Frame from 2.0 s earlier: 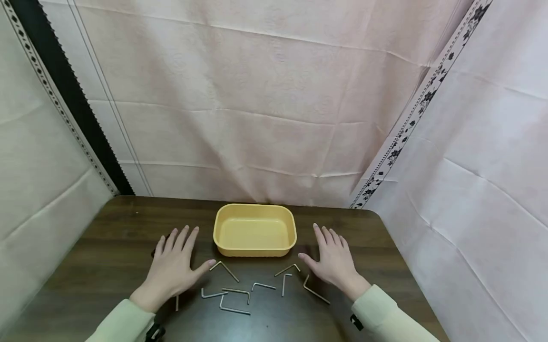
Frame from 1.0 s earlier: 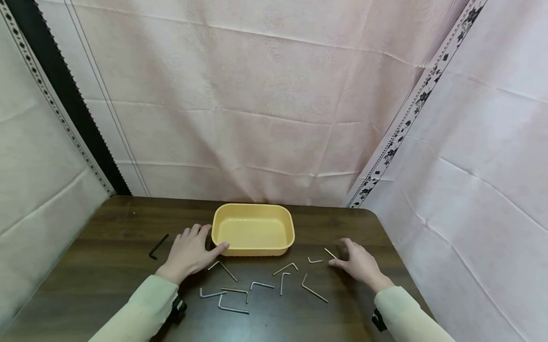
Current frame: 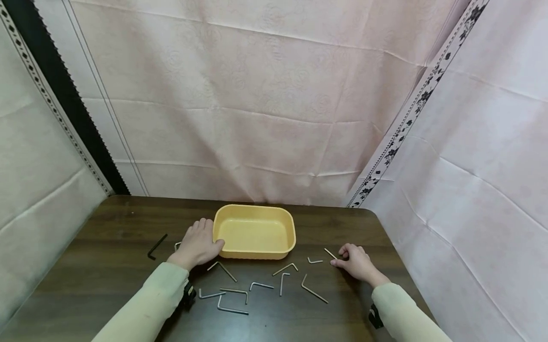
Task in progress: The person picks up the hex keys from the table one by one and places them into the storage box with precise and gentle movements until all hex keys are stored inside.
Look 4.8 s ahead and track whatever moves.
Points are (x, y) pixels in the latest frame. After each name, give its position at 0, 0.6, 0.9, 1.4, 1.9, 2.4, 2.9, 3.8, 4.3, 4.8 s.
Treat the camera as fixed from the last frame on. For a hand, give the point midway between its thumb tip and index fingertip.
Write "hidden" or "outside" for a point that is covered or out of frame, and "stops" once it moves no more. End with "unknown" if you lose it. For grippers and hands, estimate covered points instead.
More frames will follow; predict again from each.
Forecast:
long brass-colored hex key: (334, 256) (333, 255) (333, 253) (332, 253) (332, 253) (330, 249) (300, 229) (261, 235) (259, 238) (261, 244)
right hand: (334, 258) (334, 258) (335, 258) (334, 258) (334, 258) (331, 254) (300, 233) (263, 240) (262, 244) (266, 230)

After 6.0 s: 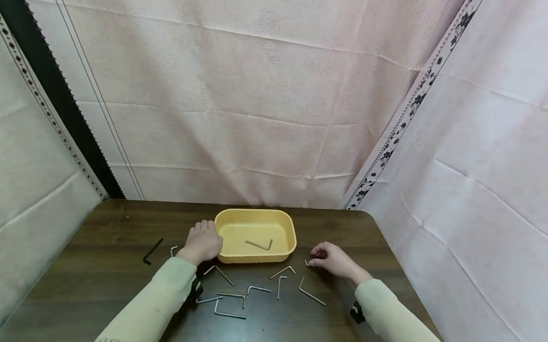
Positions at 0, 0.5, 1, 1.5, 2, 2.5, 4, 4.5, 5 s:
small silver hex key: (309, 265) (309, 265) (309, 264) (309, 255) (296, 232) (267, 230) (262, 243) stops
right hand: (309, 259) (310, 262) (311, 264) (310, 256) (294, 234) (268, 232) (275, 234) (296, 251) (303, 269)

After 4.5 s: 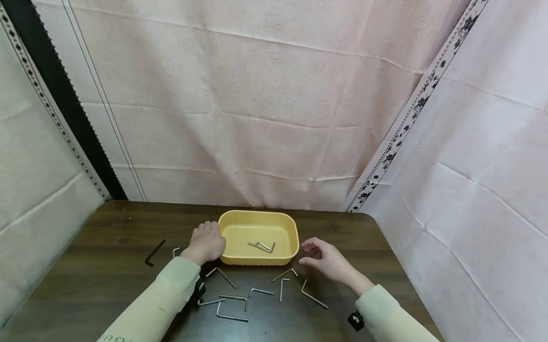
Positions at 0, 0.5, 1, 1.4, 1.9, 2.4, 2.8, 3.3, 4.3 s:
right hand: (299, 253) (305, 272) (307, 293) stops

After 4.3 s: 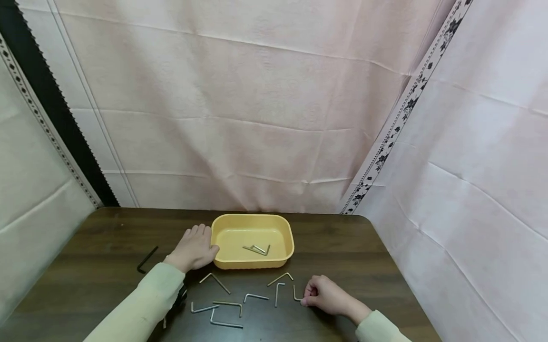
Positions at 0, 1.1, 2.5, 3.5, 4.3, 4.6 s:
long brass-colored hex key: (301, 300) (284, 242) (256, 246) stops
right hand: (303, 301) (285, 247) (258, 247) (277, 249) (284, 276) (282, 281)

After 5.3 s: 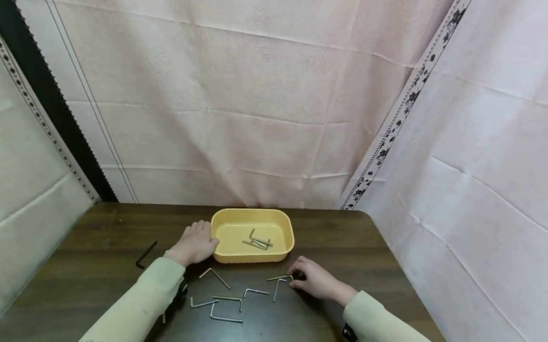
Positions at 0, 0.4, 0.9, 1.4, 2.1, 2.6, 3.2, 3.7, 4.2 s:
gold hex key: (282, 277) (287, 280) (287, 282) (288, 281) (283, 245) (264, 226) (256, 231) stops
right hand: (287, 280) (293, 282) (292, 280) (294, 280) (287, 246) (269, 228) (261, 234) (261, 236) (259, 227)

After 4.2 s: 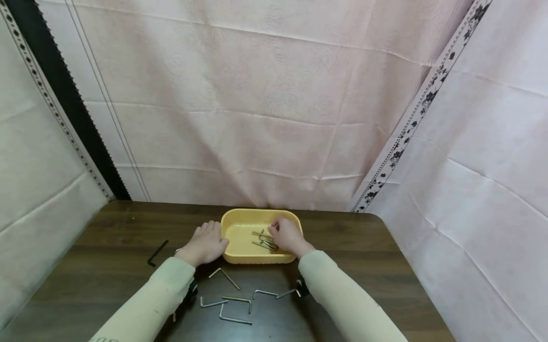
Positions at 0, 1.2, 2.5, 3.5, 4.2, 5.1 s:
medium silver hex key: (289, 293) (289, 293) (289, 292) (288, 296) (290, 298) (278, 240)
right hand: (269, 228) (286, 264) (290, 291) (292, 293) (294, 294) (282, 241)

